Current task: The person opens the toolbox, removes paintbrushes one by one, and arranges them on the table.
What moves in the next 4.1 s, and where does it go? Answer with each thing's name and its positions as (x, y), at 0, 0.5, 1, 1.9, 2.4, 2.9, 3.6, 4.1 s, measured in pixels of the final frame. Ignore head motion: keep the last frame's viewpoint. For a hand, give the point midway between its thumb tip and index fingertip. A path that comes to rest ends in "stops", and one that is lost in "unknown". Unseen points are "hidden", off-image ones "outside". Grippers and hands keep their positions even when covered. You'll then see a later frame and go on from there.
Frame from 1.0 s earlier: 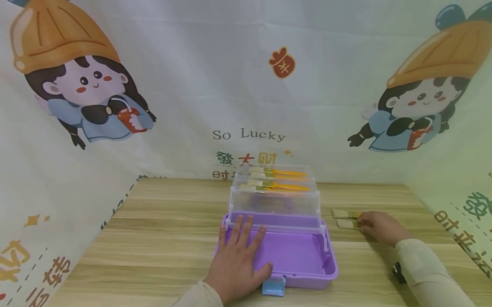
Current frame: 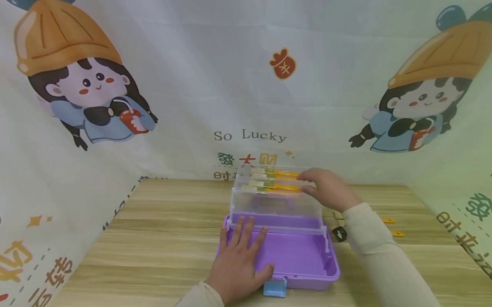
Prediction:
right hand: (290, 182) (272, 183) (268, 180) (267, 184) stops

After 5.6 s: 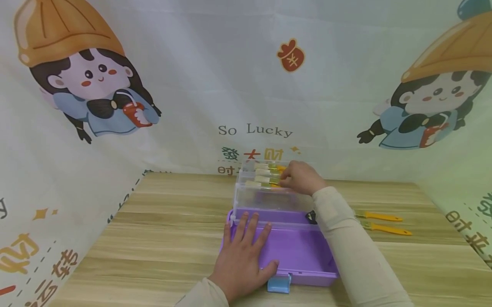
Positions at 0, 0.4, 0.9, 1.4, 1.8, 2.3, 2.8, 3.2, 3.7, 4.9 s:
orange-handled paintbrush: (277, 180) (276, 181) (277, 179) (283, 174) (287, 167) (299, 168) (333, 184) (367, 203) (382, 227) (398, 246)
right hand: (272, 182) (271, 180) (271, 182) (272, 177) (274, 168) (283, 170) (314, 183) (341, 199) (361, 221) (333, 202)

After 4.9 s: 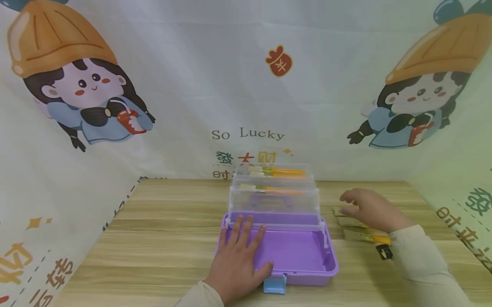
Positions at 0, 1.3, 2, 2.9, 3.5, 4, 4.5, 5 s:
orange-handled paintbrush: (271, 188) (271, 188) (269, 183) (279, 174) (298, 182) (327, 199) (358, 226) (374, 245)
right hand: (326, 202) (260, 184) (259, 183) (269, 176) (288, 183) (312, 199) (341, 225) (360, 245)

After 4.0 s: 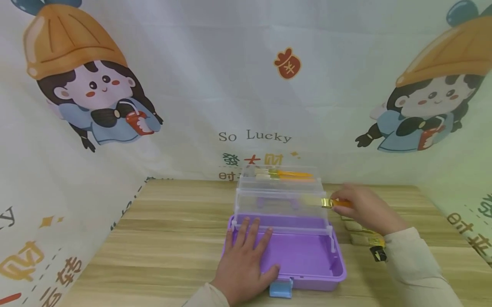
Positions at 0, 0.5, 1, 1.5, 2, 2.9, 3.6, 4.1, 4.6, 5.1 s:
orange-handled paintbrush: (337, 203) (369, 231) (385, 251) (390, 253) (403, 257) stops
right hand: (319, 202) (348, 228) (368, 250) (369, 253) (356, 230) (279, 172) (274, 171) stops

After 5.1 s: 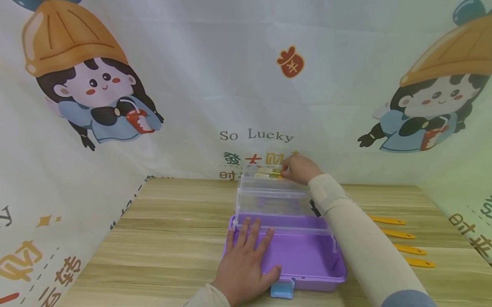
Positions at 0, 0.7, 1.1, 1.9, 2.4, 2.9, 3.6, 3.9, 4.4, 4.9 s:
orange-handled paintbrush: (280, 171) (281, 172) (285, 168) (289, 167) (298, 169) (319, 179) (350, 199) (367, 221) (390, 247) (401, 268)
right hand: (274, 172) (274, 172) (276, 171) (277, 169) (285, 170) (304, 179) (333, 198) (345, 216) (366, 243) (379, 264)

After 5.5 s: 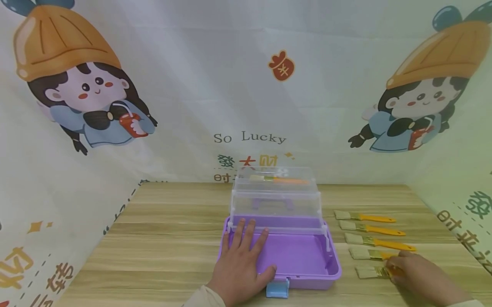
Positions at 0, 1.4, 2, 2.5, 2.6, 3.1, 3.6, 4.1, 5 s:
orange-handled paintbrush: (392, 272) (416, 274) stops
orange-handled paintbrush: (278, 179) (278, 179) (278, 179) (274, 176) (274, 176) (275, 176) (275, 173) (279, 169) (290, 170)
right hand: (371, 267) (273, 173) (268, 173) (267, 174) (267, 173) (266, 176) (266, 175) (266, 169) (278, 171)

